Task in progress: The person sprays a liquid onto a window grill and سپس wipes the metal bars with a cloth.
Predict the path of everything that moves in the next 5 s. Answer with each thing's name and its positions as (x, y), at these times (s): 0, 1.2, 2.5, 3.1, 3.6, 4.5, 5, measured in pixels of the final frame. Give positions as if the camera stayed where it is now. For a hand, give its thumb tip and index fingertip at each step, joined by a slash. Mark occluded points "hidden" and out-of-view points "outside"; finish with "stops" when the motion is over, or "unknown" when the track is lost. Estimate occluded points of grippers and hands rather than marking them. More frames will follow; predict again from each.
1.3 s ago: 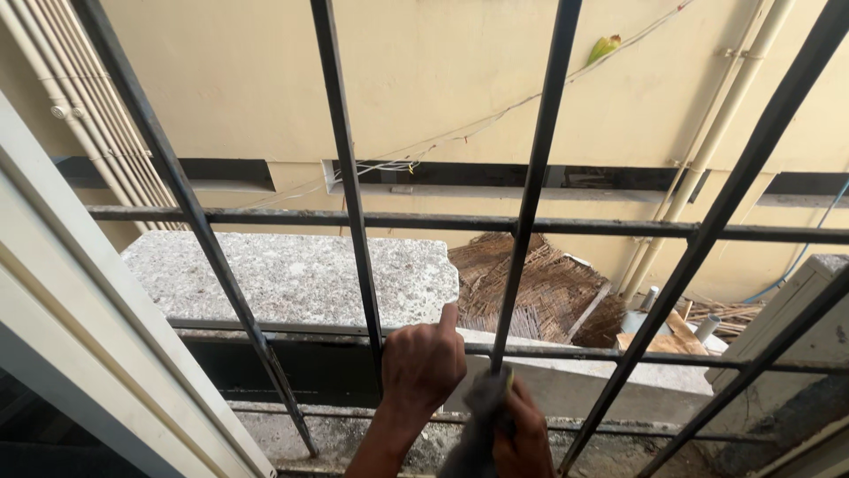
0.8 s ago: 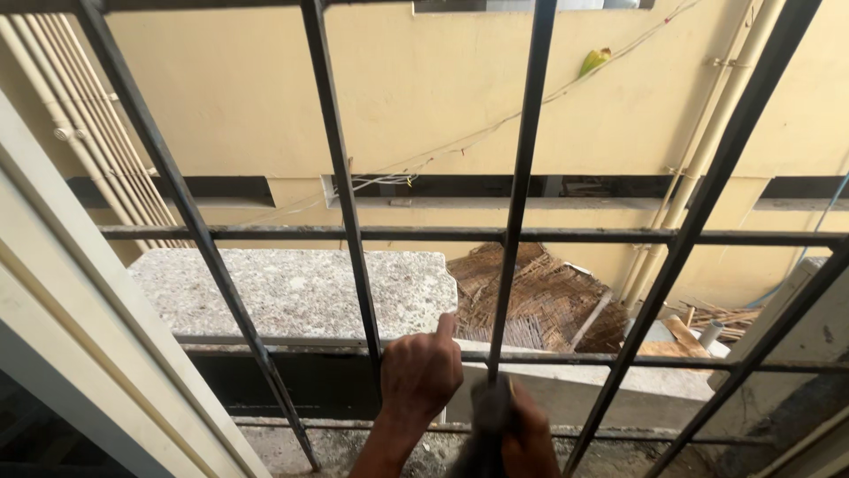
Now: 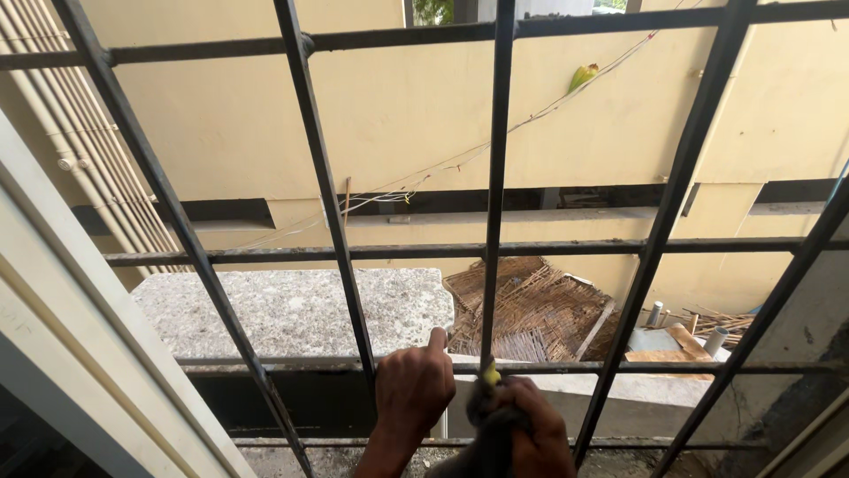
dark gray cloth: (488, 425) (484, 447) (487, 448) (428, 445) (381, 436) (375, 448) (382, 438)
left hand: (436, 350)/(438, 344) (447, 341)/(448, 341) (350, 359)/(346, 335) (344, 337)/(343, 358) (338, 341)/(337, 359) stops
right hand: (508, 424)/(493, 410) (500, 435)/(475, 415) (455, 473)/(469, 419) (420, 458)/(427, 410) (387, 438)/(388, 393) (391, 432)/(387, 396) (401, 417)/(402, 389)

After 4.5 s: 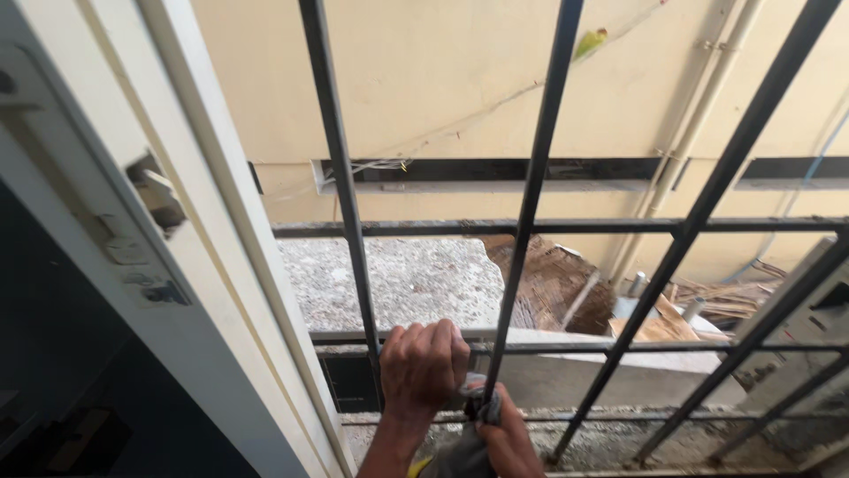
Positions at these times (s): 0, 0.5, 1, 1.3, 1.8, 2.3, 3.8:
dark gray cloth: (467, 436) (471, 424) (479, 423) (475, 426) (479, 416) (473, 407) (464, 428)
right hand: (480, 418)/(471, 381) (489, 402)/(485, 373) (492, 406)/(492, 368) (492, 408)/(496, 368) (489, 408)/(487, 371) (487, 400)/(492, 364) (484, 418)/(479, 374)

